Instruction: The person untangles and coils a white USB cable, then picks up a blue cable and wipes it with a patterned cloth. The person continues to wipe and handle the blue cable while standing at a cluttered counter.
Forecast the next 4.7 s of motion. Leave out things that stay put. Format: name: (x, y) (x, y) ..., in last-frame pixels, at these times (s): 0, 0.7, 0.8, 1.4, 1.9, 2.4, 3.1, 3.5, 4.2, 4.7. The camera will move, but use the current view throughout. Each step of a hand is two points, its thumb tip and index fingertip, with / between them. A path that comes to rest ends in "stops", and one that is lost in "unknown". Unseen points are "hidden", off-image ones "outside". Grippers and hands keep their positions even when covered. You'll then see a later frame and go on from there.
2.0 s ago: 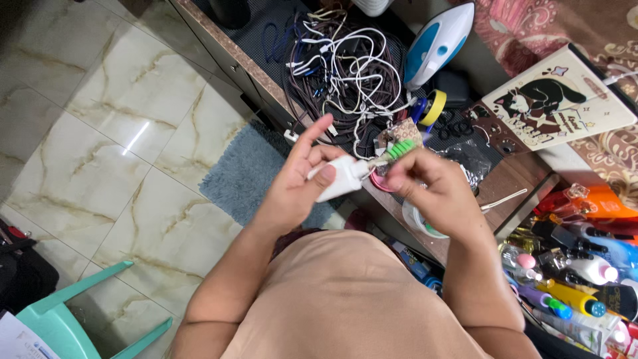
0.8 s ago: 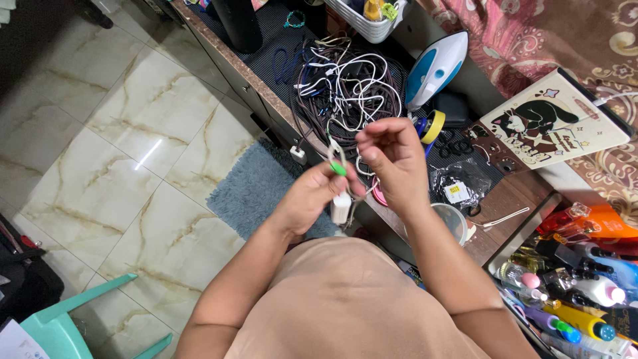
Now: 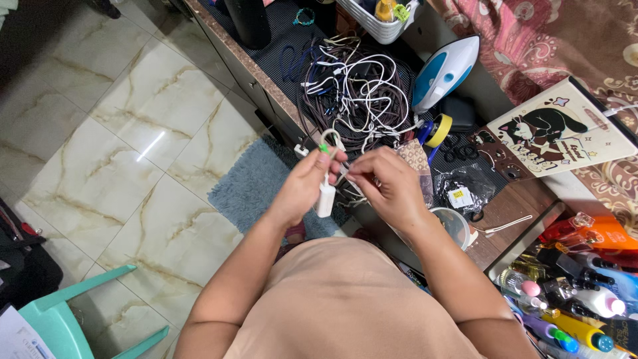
white USB charger with cable and green protector: (327, 174) (310, 170) (308, 170) (323, 173) (291, 163) (327, 166) (332, 175) (349, 167) (342, 153) (378, 161)
left hand: (326, 154)/(344, 157) (307, 162)/(323, 166) (305, 161)/(323, 158) (324, 170)/(334, 153) (276, 151)/(297, 148) (331, 165)/(341, 160) (336, 170)/(348, 170) (356, 175)/(353, 155) (338, 139)/(352, 144) (375, 166)/(377, 159)
right hand: (349, 177)/(357, 171) (349, 175)/(349, 167) (345, 171)/(346, 168) (330, 163)/(337, 144) (327, 191)/(315, 166) (334, 171)/(340, 163) (361, 153)/(364, 148) (364, 155)/(371, 150) (356, 186)/(368, 162) (377, 182)/(386, 175)

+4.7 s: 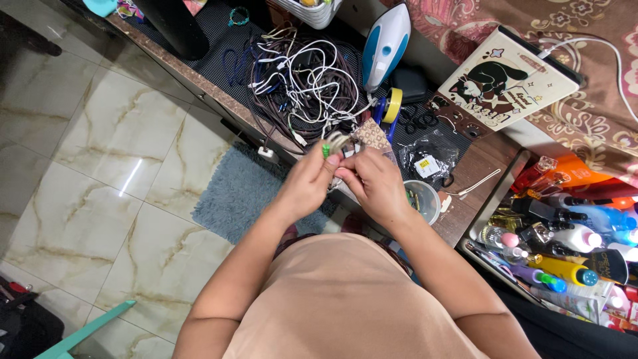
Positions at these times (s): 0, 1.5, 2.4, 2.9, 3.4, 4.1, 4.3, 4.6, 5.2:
white USB charger with cable and green protector: (334, 153) (303, 161) (244, 165) (264, 158) (277, 188) (293, 166) (310, 159) (343, 159) (365, 158)
left hand: (332, 158)/(335, 150) (309, 164)/(315, 154) (230, 154)/(245, 147) (271, 162)/(277, 154) (272, 180)/(291, 168) (297, 168)/(309, 161) (317, 166)/(326, 167) (349, 163)/(360, 163) (371, 148)/(375, 159)
right hand: (336, 173)/(343, 165) (320, 146)/(321, 139) (275, 178)/(273, 165) (281, 183)/(286, 173) (282, 180)/(299, 150) (312, 164)/(314, 158) (319, 164)/(328, 154) (351, 157)/(355, 137) (405, 128)/(410, 117)

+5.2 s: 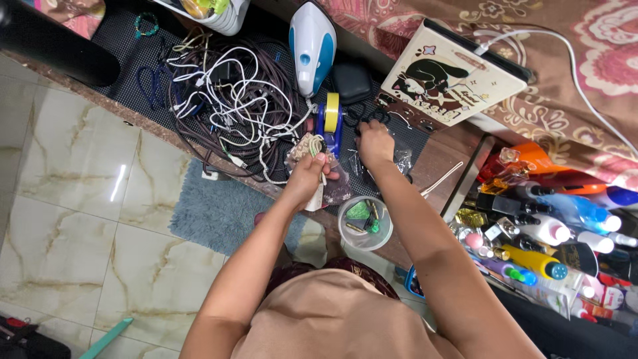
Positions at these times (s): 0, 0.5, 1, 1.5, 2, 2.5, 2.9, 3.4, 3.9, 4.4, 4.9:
white USB charger with cable and green protector: (316, 165) (307, 151) (232, 182) (169, 247) (171, 266) (124, 283) (112, 307) (101, 320) (142, 277) (165, 279) (143, 290)
black elastic hair tie: hidden (326, 143) (246, 165) (168, 253) (131, 300) (87, 301) (118, 299) (113, 294) (161, 268) (159, 279) hidden
left hand: (321, 153)/(328, 164) (316, 148)/(323, 150) (257, 174)/(264, 176) (209, 225)/(203, 217) (223, 235)/(209, 196) (165, 249)/(149, 205) (137, 267)/(155, 219) (140, 277)/(159, 246) (184, 258)/(168, 232) (204, 257)/(180, 217) (187, 258)/(189, 241)
right hand: (349, 132)/(353, 118) (336, 137)/(333, 137) (274, 165)/(259, 141) (203, 236)/(200, 214) (203, 263)/(178, 256) (162, 259)/(131, 267) (202, 263)/(208, 254) (207, 212)/(191, 221) (188, 259)/(173, 218) (199, 255)/(196, 245) (189, 251)/(187, 241)

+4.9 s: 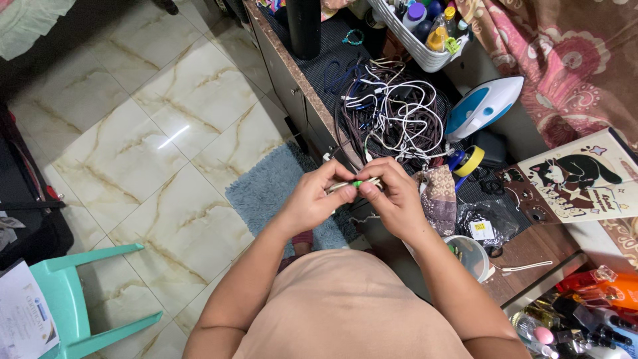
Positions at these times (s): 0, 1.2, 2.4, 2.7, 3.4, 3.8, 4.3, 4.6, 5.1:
white USB charger with cable and green protector: (354, 184) (401, 153) (323, 81) (318, 67) stops
black elastic hair tie: hidden (405, 139) (326, 74) (320, 62) (325, 56) stops
dark blue cable: (337, 77) (337, 77) (339, 75) (349, 68) (450, 92) (503, 106) (479, 139) (464, 137) (395, 165)
brown patterned cloth: (437, 196) (437, 196) (437, 196) (437, 196) (437, 196) (437, 196) (437, 196) (437, 196) (446, 181)
left hand: (355, 190)/(352, 181) (395, 150)/(398, 142) (320, 106)/(322, 89) (327, 108)/(329, 92) (354, 115)/(361, 101) (386, 141)/(394, 129) (422, 118)/(420, 124) (418, 126)/(430, 124) (370, 162)/(382, 161)
right hand: (361, 186)/(361, 178) (422, 146)/(416, 130) (332, 101)/(334, 98) (357, 84)/(359, 85) (461, 102)/(456, 104) (516, 133)/(507, 135) (523, 153)/(517, 143) (467, 159)/(465, 150) (434, 192)/(454, 161)

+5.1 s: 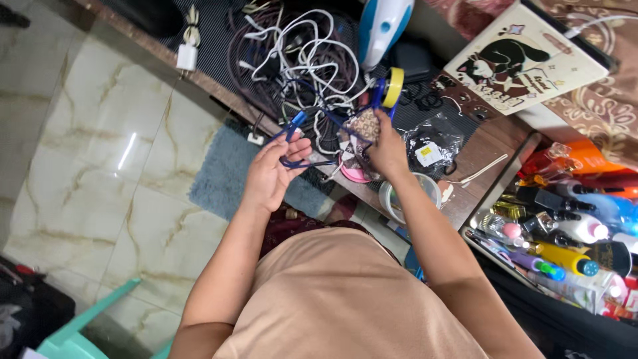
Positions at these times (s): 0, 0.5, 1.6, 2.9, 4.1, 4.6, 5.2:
dark blue cable: (307, 140) (262, 137) (206, 176) (194, 198) (195, 201) (175, 215) (158, 222)
brown patterned cloth: (363, 138) (331, 168) (239, 217) (247, 225) (262, 227) (281, 210) (233, 224)
left hand: (283, 144)/(296, 136) (266, 165)/(261, 159) (227, 195)/(223, 181) (221, 216)/(218, 215) (211, 218)/(222, 213) (153, 207)/(166, 205) (177, 221)/(188, 216)
right hand: (367, 142)/(376, 98) (338, 145)/(353, 112) (216, 228)/(228, 150) (225, 236)/(207, 207) (229, 227)/(213, 206) (262, 197)/(254, 175) (212, 223)/(194, 199)

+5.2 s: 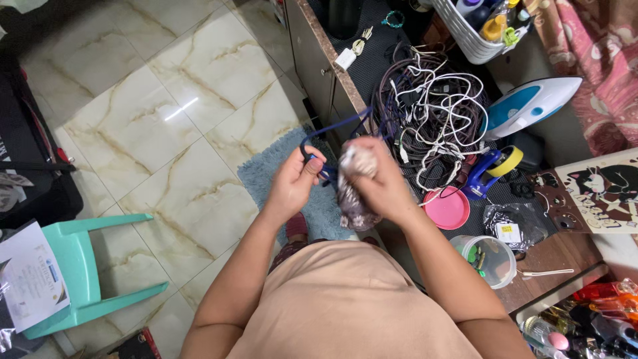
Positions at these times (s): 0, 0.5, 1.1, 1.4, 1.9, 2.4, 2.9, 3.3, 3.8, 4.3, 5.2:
dark blue cable: (315, 150) (325, 153) (343, 160) (338, 157) (322, 135) (331, 149) (322, 145) (324, 147) (309, 152) (296, 146) (344, 170)
brown patterned cloth: (356, 187) (365, 223) (375, 219) (381, 218) (378, 219) (374, 205) (390, 201) (370, 210) (372, 220) (381, 218) (380, 207)
left hand: (321, 158)/(323, 162) (324, 152)/(326, 155) (344, 170)/(345, 174) (342, 169)/(344, 169) (315, 132)/(326, 138) (351, 164)/(358, 160) (335, 138)/(341, 140) (342, 148)/(346, 149) (325, 150)/(330, 150) (297, 137)/(302, 136) (361, 203)/(361, 210)
right hand: (349, 175)/(351, 148) (336, 201)/(331, 191) (349, 194)/(341, 180) (353, 193)/(354, 186) (362, 192)/(360, 180) (362, 181)/(369, 172) (414, 161)/(418, 152) (368, 180)/(372, 170) (367, 187)/(368, 178) (385, 190)/(388, 178) (384, 180)/(377, 156)

